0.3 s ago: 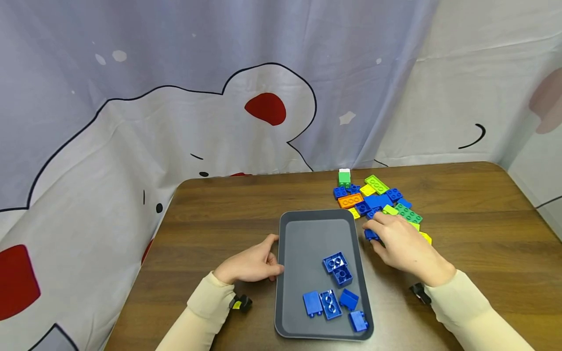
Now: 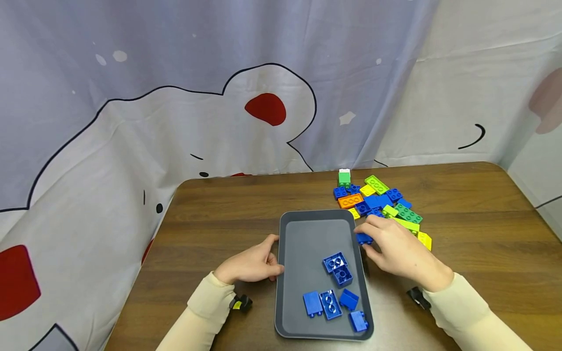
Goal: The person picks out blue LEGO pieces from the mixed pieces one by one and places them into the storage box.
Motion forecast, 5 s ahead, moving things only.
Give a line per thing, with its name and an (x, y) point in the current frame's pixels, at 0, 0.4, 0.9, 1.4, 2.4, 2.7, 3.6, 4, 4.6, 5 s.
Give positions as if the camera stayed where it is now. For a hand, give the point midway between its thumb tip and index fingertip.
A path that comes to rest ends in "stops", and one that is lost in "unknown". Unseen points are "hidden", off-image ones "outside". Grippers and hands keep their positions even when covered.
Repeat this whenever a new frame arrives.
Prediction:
small narrow blue brick: (364, 238) (355, 257) (354, 281) (356, 290) stops
blue square brick: (375, 214) (375, 214) (375, 214) (375, 214) (375, 214) (375, 214) (375, 214) (375, 219) (377, 229) (378, 233)
right hand: (354, 239) (345, 256) (346, 283) (348, 291) (347, 275) (353, 251) (362, 221) (366, 221) (370, 227) (371, 231)

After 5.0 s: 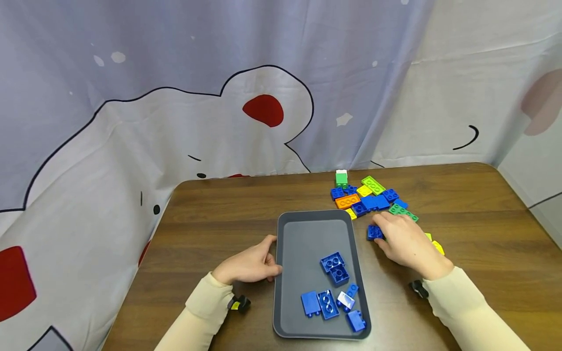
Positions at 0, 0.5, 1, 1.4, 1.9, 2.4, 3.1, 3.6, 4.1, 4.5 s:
blue square brick: (375, 232) (360, 236) (343, 255) (331, 269) (323, 286) (315, 280) stops
right hand: (368, 231) (352, 236) (335, 255) (324, 270) (316, 285) (316, 284) (364, 236) (391, 206) stops

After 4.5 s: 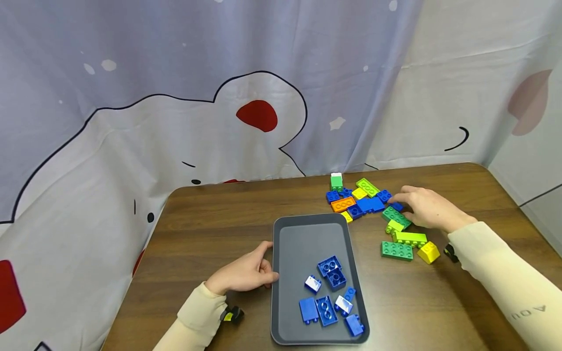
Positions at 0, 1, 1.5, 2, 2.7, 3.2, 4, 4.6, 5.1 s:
small flat blue brick: (397, 207) (384, 229) (363, 263) (346, 285) (338, 298) (303, 311) stops
right hand: (390, 209) (374, 228) (355, 262) (340, 284) (332, 299) unknown

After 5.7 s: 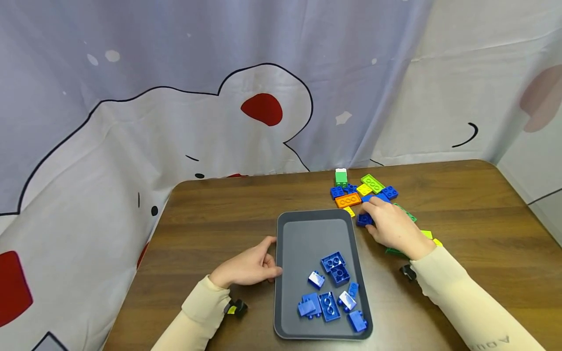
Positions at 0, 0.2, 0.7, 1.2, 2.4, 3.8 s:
dark blue square brick: (364, 219) (368, 219) (360, 225) (339, 255) (326, 316) (326, 316)
right hand: (358, 219) (361, 218) (354, 224) (335, 258) (318, 284) (376, 197)

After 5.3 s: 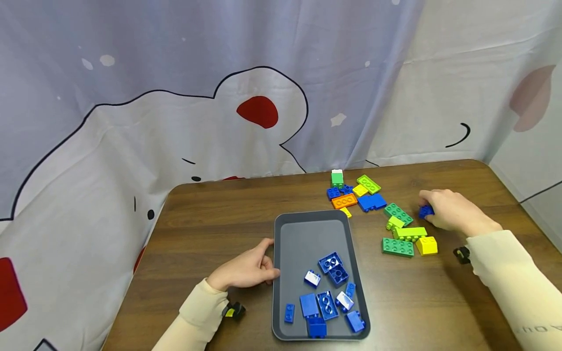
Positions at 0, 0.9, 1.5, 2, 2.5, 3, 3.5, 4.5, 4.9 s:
blue four-stud brick: (426, 211) (411, 218) (363, 252) (342, 278) (335, 286) (328, 289) (293, 285) stops
right hand: (417, 212) (400, 218) (354, 253) (334, 278) (326, 284) (320, 286) (324, 283) (352, 210) (354, 205)

